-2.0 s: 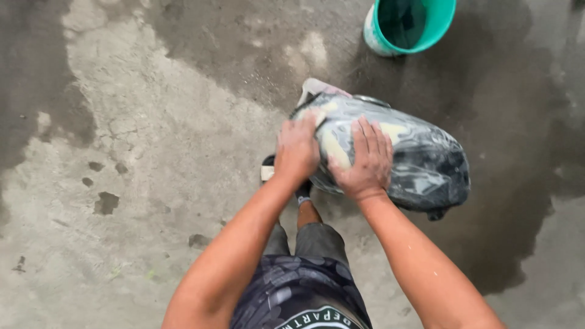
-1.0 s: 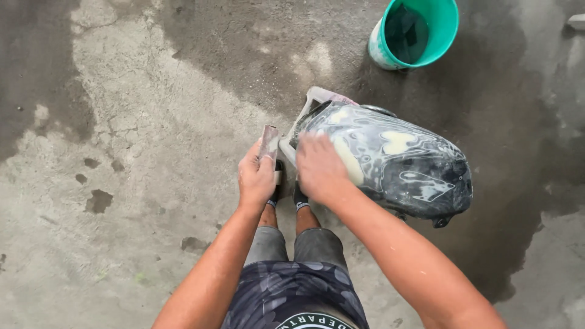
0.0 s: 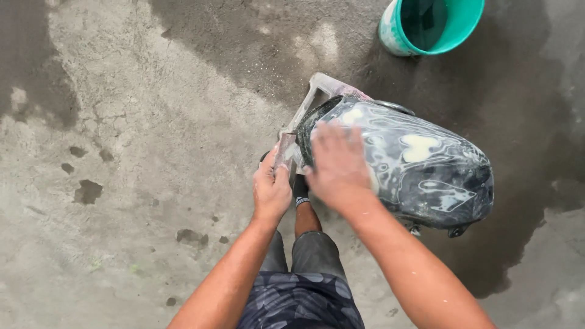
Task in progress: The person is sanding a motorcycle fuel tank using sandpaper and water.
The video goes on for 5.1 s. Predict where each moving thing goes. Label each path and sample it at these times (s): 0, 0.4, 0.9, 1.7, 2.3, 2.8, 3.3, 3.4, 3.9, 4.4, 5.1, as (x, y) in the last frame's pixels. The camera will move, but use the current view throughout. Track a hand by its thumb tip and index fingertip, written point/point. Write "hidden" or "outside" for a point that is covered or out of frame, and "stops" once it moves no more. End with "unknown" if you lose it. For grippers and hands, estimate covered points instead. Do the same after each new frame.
sanded dark motorcycle fuel tank: (397, 164) (397, 164) (397, 164) (397, 164) (397, 164) (397, 164) (408, 170) stops
folded piece of sandpaper: (284, 152) (278, 151) (287, 145) (288, 149) (293, 150) (297, 139) (328, 125) (347, 131) (361, 120) (346, 132) (348, 136)
left hand: (281, 166)/(280, 144) (275, 164)/(276, 140) (283, 159)/(284, 133) (284, 163)/(284, 138) (289, 166)/(290, 141) (292, 156)/(293, 127) (315, 146)/(330, 118) (331, 146)/(349, 121) (342, 138)/(361, 119) (328, 152)/(353, 127) (325, 150)/(354, 129)
right hand: (310, 170)/(321, 129) (319, 153)/(341, 112) (340, 201)/(339, 176) (315, 183)/(323, 143) (351, 161)/(379, 124) (338, 148)/(361, 114) (360, 167)/(393, 136) (359, 166)/(394, 140) (365, 158)/(399, 140) (363, 159)/(395, 142) (362, 157)/(398, 137)

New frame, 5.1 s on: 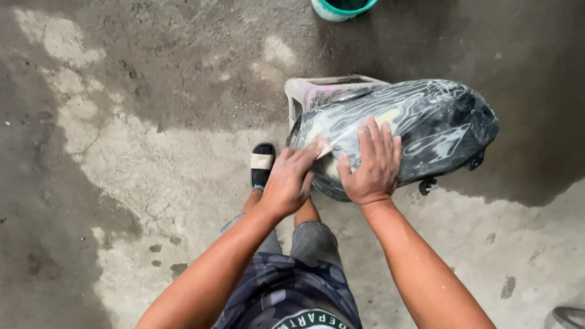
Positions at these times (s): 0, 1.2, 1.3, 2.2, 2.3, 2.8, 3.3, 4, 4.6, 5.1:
sanded dark motorcycle fuel tank: (394, 136) (394, 135) (393, 138) (394, 137) (393, 137) (393, 137) (397, 135) (399, 137) (394, 137) (375, 147)
folded piece of sandpaper: (319, 149) (314, 151) (317, 128) (316, 138) (312, 155) (319, 128) (324, 124) (329, 121) (306, 112) (293, 113)
left hand: (309, 170)/(320, 142) (323, 168)/(314, 140) (328, 141)/(319, 116) (333, 165)/(313, 135) (335, 175)/(316, 140) (338, 150)/(320, 117) (324, 145)/(323, 122) (328, 139)/(329, 118) (307, 118)/(298, 110) (292, 114)/(288, 122)
right hand: (341, 157)/(361, 124) (340, 157)/(359, 126) (339, 160)/(358, 128) (339, 157)/(360, 128) (339, 158)/(359, 129) (339, 160)/(357, 128) (342, 157)/(359, 128) (342, 157)/(359, 130) (366, 141)/(396, 121) (473, 112)/(491, 119)

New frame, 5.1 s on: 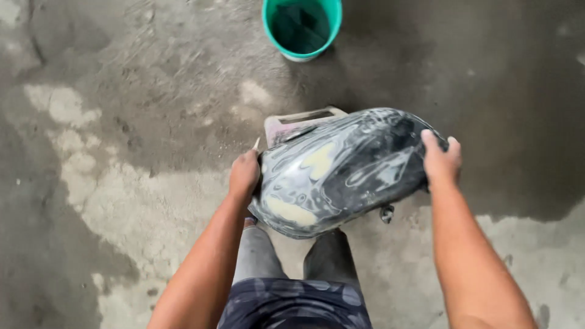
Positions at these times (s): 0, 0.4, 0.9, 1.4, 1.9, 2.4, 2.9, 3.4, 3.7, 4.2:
sanded dark motorcycle fuel tank: (344, 172) (351, 161) (335, 134) (329, 155) (335, 176) (330, 175) (315, 194) (317, 200) (319, 203) (316, 210)
folded piece of sandpaper: (255, 148) (257, 147) (245, 148) (264, 184) (274, 218) (268, 211) (254, 219) (263, 235) (269, 238) (263, 245)
left hand: (252, 150)/(253, 157) (251, 151)/(261, 159) (242, 161)/(241, 141) (267, 197)/(256, 174) (279, 229)/(264, 209) (279, 222)/(261, 204) (253, 225)/(252, 215) (278, 229)/(257, 227) (280, 224)/(255, 239) (273, 226)/(254, 232)
right hand: (426, 130)/(449, 134) (446, 111)/(441, 120) (453, 134)/(444, 135) (423, 147)/(404, 138) (423, 168)/(405, 156) (422, 148)/(429, 144) (292, 229)/(281, 200) (292, 217)/(262, 195) (287, 208)/(258, 195) (288, 212)/(261, 217)

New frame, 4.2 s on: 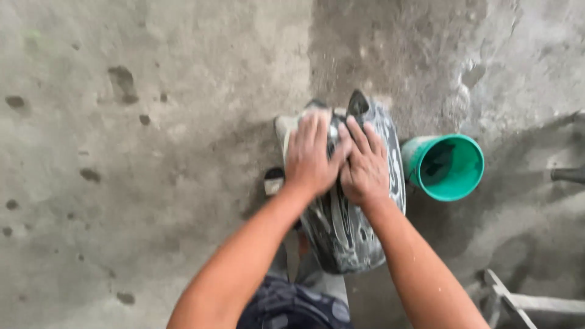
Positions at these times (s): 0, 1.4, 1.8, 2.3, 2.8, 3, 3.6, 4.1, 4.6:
folded piece of sandpaper: (313, 124) (321, 123) (326, 130) (338, 146) (320, 121) (331, 146) (316, 117) (334, 131) (341, 147)
left hand: (348, 144)/(324, 114) (349, 128)/(314, 108) (352, 137)/(317, 112) (349, 159)/(328, 132) (336, 128)/(308, 107) (350, 162)/(323, 133) (331, 120)/(305, 104) (342, 138)/(323, 116) (341, 162)/(332, 132)
right hand: (343, 156)/(342, 126) (348, 162)/(348, 129) (356, 152)/(351, 128) (352, 154)/(351, 127) (350, 152)/(351, 126) (350, 154)/(351, 127) (350, 152)/(351, 126) (352, 153)/(354, 129) (355, 150)/(365, 119)

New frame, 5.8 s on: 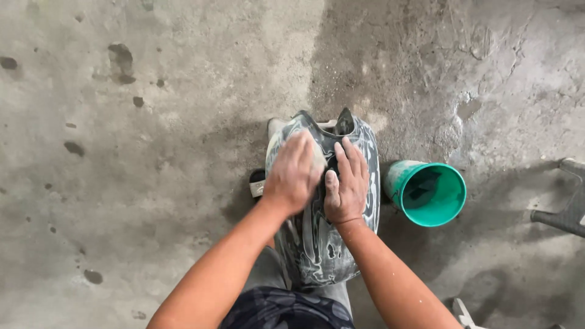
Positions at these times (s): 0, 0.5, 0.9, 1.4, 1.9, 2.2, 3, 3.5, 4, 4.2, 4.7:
folded piece of sandpaper: (312, 152) (303, 129) (301, 128) (304, 152) (305, 159) (307, 165) (311, 168) (309, 160) (307, 126) (316, 154) (322, 161)
left hand: (320, 166)/(308, 137) (314, 133)/(295, 115) (317, 134)/(297, 115) (319, 168)/(299, 141) (319, 177)/(300, 144) (323, 185)/(305, 152) (319, 182)/(308, 153) (316, 175)/(306, 146) (311, 142)/(306, 121) (317, 165)/(306, 139) (319, 176)/(319, 150)

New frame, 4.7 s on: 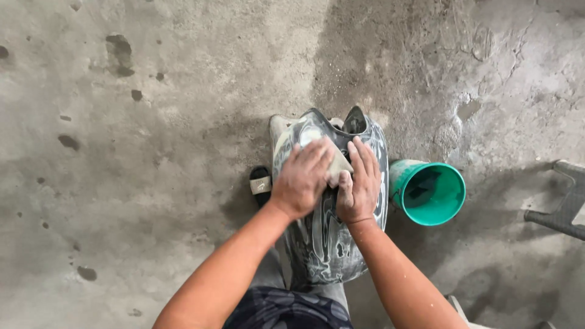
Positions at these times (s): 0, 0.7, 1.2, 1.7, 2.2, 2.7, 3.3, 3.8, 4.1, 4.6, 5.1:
folded piece of sandpaper: (335, 162) (310, 132) (323, 158) (324, 166) (311, 195) (280, 205) (260, 179) (284, 149) (300, 231) (295, 213) (302, 190)
left hand: (331, 177)/(332, 150) (302, 139)/(301, 127) (331, 165)/(319, 139) (332, 180)/(326, 144) (317, 212)/(308, 178) (285, 216)/(274, 191) (262, 187)/(256, 170) (290, 163)/(284, 138) (308, 247)/(299, 218) (319, 230)/(290, 202) (326, 210)/(305, 178)
right hand: (342, 171)/(351, 144) (344, 170)/(353, 144) (342, 170)/(351, 144) (341, 170)/(352, 144) (329, 168)/(347, 142) (273, 185)/(281, 157) (296, 173)/(315, 137) (326, 198)/(343, 166) (321, 183)/(328, 155) stops

